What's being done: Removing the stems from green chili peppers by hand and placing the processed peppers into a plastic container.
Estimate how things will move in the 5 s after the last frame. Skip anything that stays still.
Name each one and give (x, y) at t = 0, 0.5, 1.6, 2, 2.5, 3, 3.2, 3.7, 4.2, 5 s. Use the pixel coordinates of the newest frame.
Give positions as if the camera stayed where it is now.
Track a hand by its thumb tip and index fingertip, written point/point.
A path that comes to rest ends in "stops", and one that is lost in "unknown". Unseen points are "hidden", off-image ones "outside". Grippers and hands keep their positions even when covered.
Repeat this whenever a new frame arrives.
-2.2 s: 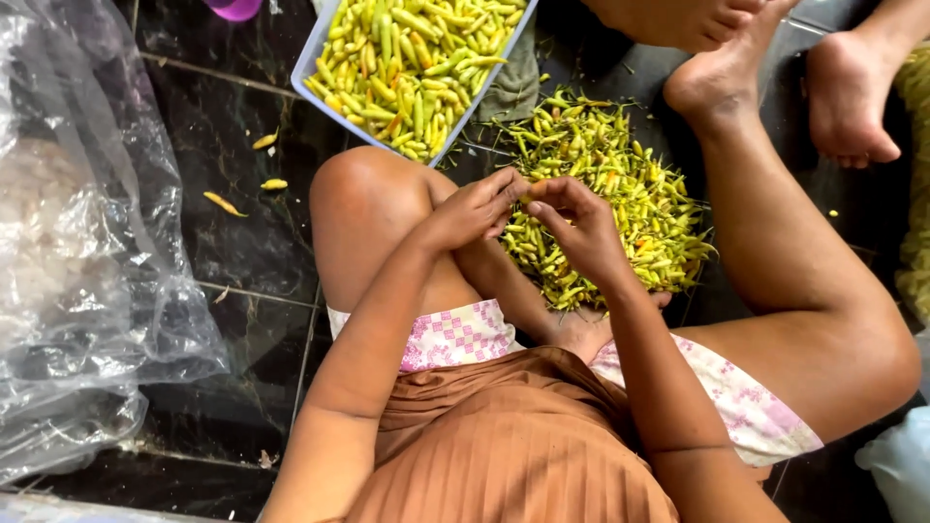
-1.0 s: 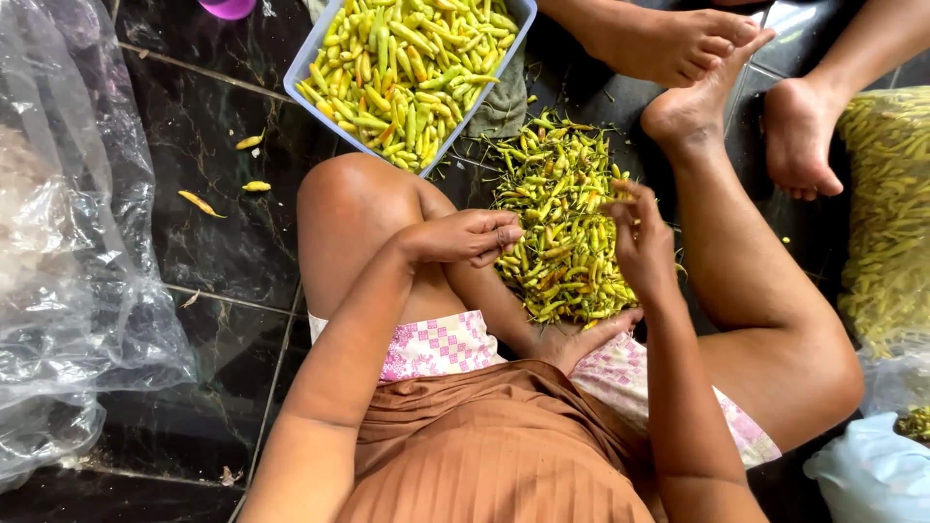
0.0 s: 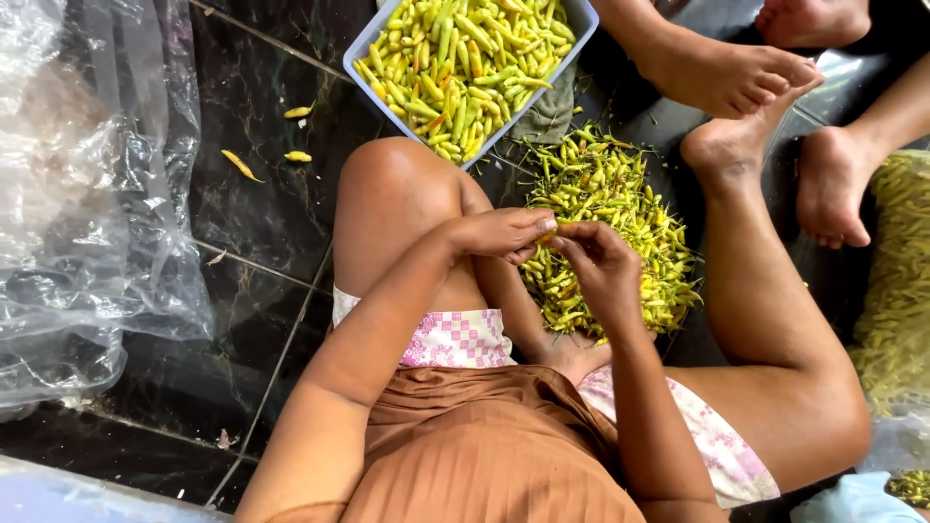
small bunch of green chili peppers: (546, 237) (550, 211) (552, 183) (544, 188) hidden hidden hidden hidden hidden hidden
small bunch of green chili peppers: hidden hidden hidden hidden hidden (620, 202) (626, 218) (602, 258) (614, 213) (552, 224)
left hand: (549, 222)/(551, 242) (548, 201)/(559, 222) (540, 179)/(551, 197) (533, 181)/(543, 193) (512, 162)/(529, 134) (513, 173)/(542, 162) (517, 181)/(546, 176) (519, 186)/(546, 184) (521, 186)/(544, 186) (537, 222)/(549, 218)
right hand: (554, 245)/(559, 232) (572, 216)/(587, 201) (545, 157)/(556, 141) (547, 154)/(532, 138) (605, 59)/(593, 40) (611, 207)/(601, 195) (621, 228)/(627, 212) (612, 270)/(612, 258) (627, 228)/(607, 212) (565, 235)/(566, 224)

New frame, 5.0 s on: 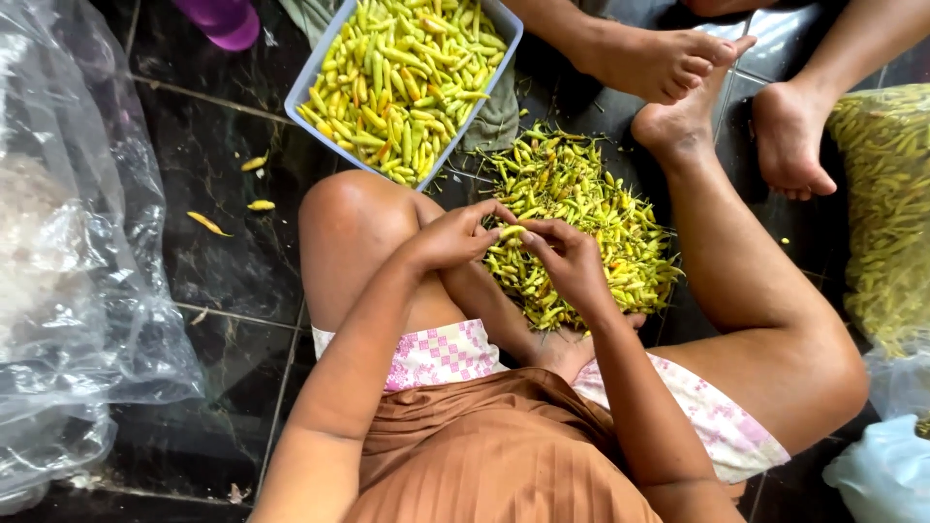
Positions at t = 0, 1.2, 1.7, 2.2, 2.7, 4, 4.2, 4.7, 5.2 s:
small bunch of green chili peppers: (511, 232) (491, 220) (500, 210) (496, 216) (494, 203) (494, 211) (497, 227) stops
left hand: (498, 233)/(510, 227) (507, 220)/(507, 233) (502, 208)/(504, 224) (497, 202)/(503, 217) (493, 186)/(502, 188) (504, 196)/(512, 208) (505, 196)/(515, 205) (503, 197)/(514, 202) (503, 206)/(512, 209)
right hand: (525, 241)/(525, 230) (525, 250)/(519, 245) (524, 212)/(517, 199) (502, 222)/(504, 212) (500, 208)/(504, 204) (548, 240)/(552, 226) (534, 230)/(534, 220) (511, 224)/(513, 224) (511, 231)/(544, 238)

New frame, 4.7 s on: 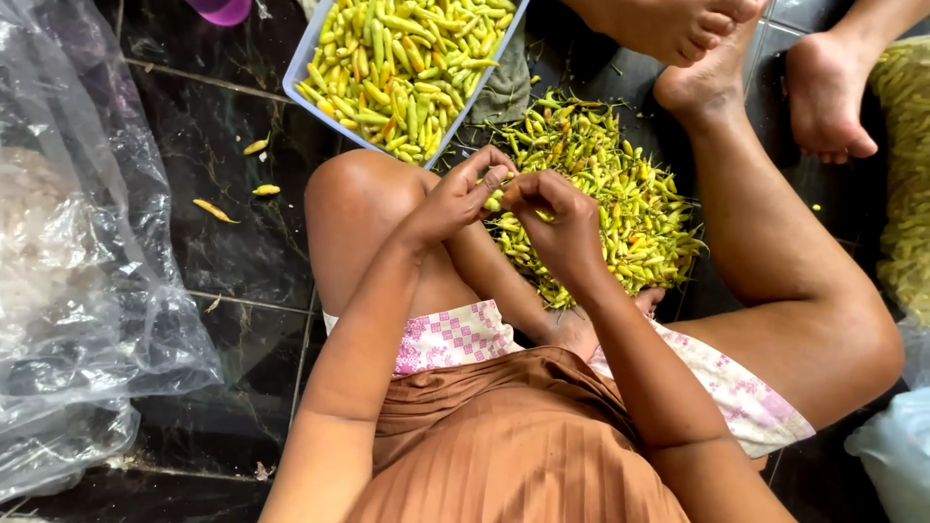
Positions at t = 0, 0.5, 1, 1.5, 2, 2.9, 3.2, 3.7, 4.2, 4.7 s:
small bunch of green chili peppers: (494, 200) (492, 208) (499, 215) (508, 229) (499, 216) (487, 220) (471, 214) (459, 204) (498, 197) (437, 135)
left hand: (500, 168)/(514, 172) (500, 178)/(512, 180) (516, 192)/(515, 201) (521, 213)/(513, 226) (521, 198)/(518, 201) (506, 192)/(504, 210) (485, 184)/(484, 201) (470, 166)/(479, 191) (513, 170)/(516, 172) (411, 126)/(367, 81)
right hand: (508, 198)/(509, 199) (511, 205)/(547, 210) (585, 166)/(593, 156) (561, 211)/(560, 199) (519, 194)/(516, 180) (541, 157)/(548, 137) (481, 192)/(470, 170) (472, 200)/(469, 202) (534, 161)/(513, 164) (484, 94)/(447, 95)

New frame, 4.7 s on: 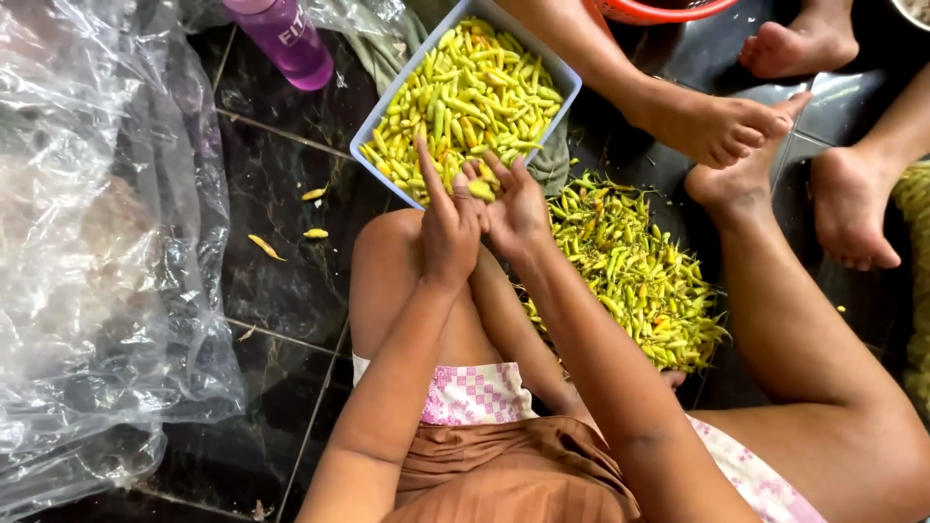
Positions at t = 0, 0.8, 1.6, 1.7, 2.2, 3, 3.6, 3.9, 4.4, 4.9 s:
green chili pepper: hidden hidden (643, 282) (649, 277) (604, 300) (600, 321) (569, 314) (577, 320) (557, 302) (562, 304)
left hand: (460, 179)/(426, 139) (460, 185)/(467, 147) (477, 201)/(499, 183) (478, 202)/(501, 185) (489, 207)/(512, 191) (494, 225)/(516, 212) (519, 269)/(542, 256) (545, 290)/(564, 274) (552, 312)/(562, 300) (554, 312)/(557, 304)
right hand: (525, 154)/(491, 152) (614, 224)/(614, 213) (638, 285)/(637, 274) (646, 279)/(644, 269) (600, 306)/(600, 289) (594, 323)/(593, 305) (578, 331)/(579, 304) (579, 328)/(580, 303) (568, 311)/(571, 299) (573, 310)/(569, 297)

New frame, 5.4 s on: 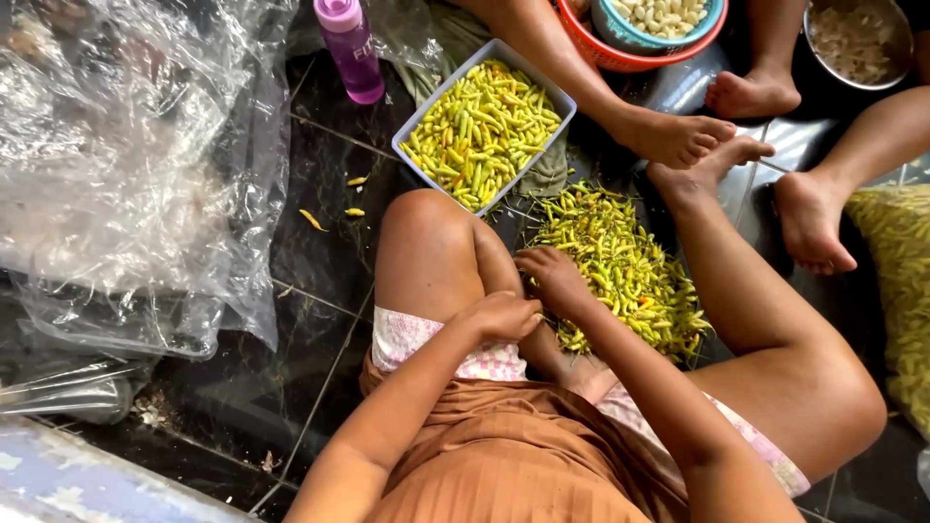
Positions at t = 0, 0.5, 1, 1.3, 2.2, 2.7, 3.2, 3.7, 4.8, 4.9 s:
green chili pepper: (543, 316) (540, 319) (543, 322) (538, 322) (537, 308) (537, 302) (538, 285) hidden (565, 318) (567, 315)
left hand: (537, 322)/(527, 322) (537, 323)/(530, 322) (537, 330)/(530, 322) (533, 327)/(529, 321) (531, 310)/(535, 309) (530, 304)/(536, 300) (534, 291)/(539, 291) (541, 310)/(545, 312) (563, 318)/(558, 322) (564, 317)/(559, 321)
right hand: (524, 280)/(515, 263) (519, 304)/(506, 287) (528, 310)/(531, 298) (553, 288)/(550, 277) (551, 233)/(545, 230) (557, 176)/(557, 168) (551, 246)/(552, 243) (557, 310)/(550, 303) (570, 325)/(581, 301) (572, 322)/(582, 299)

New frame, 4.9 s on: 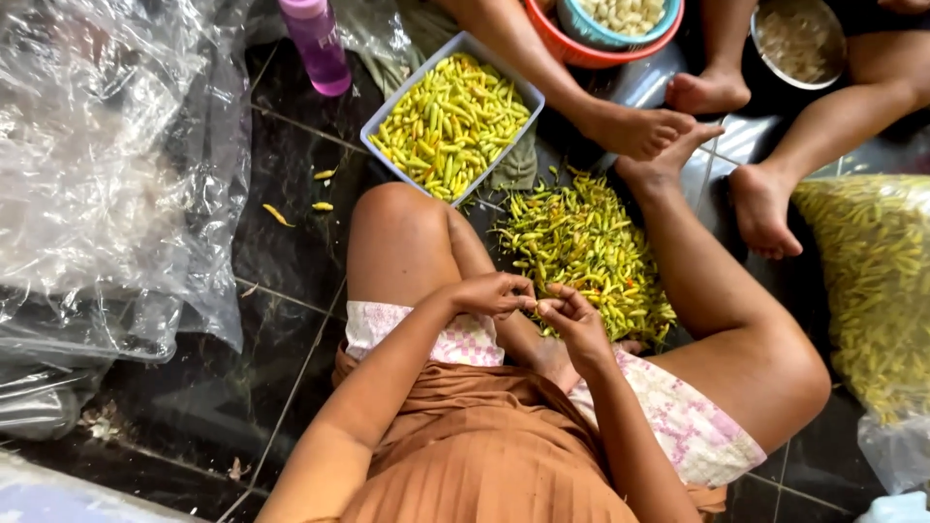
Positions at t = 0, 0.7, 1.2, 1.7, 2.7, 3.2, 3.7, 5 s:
green chili pepper: hidden hidden hidden hidden hidden (617, 351) (612, 363) (527, 307)
right hand: (540, 310)/(548, 288) (550, 291)/(538, 272) (547, 230)/(543, 206) (622, 276)/(648, 275) (640, 317)/(664, 331) (579, 278)/(591, 276) (620, 368)/(640, 366) (525, 328)/(531, 311)

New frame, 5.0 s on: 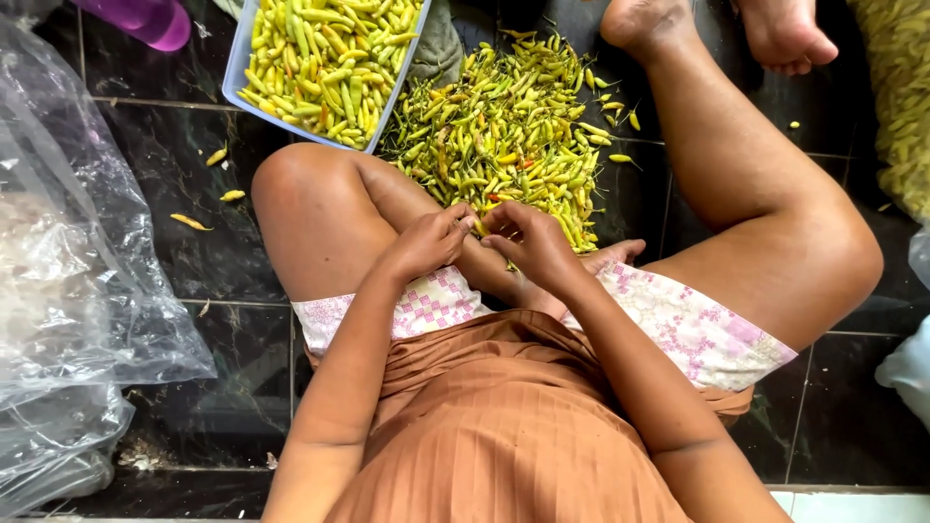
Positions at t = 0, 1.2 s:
right hand: (487, 246)/(489, 223) (492, 246)/(510, 235)

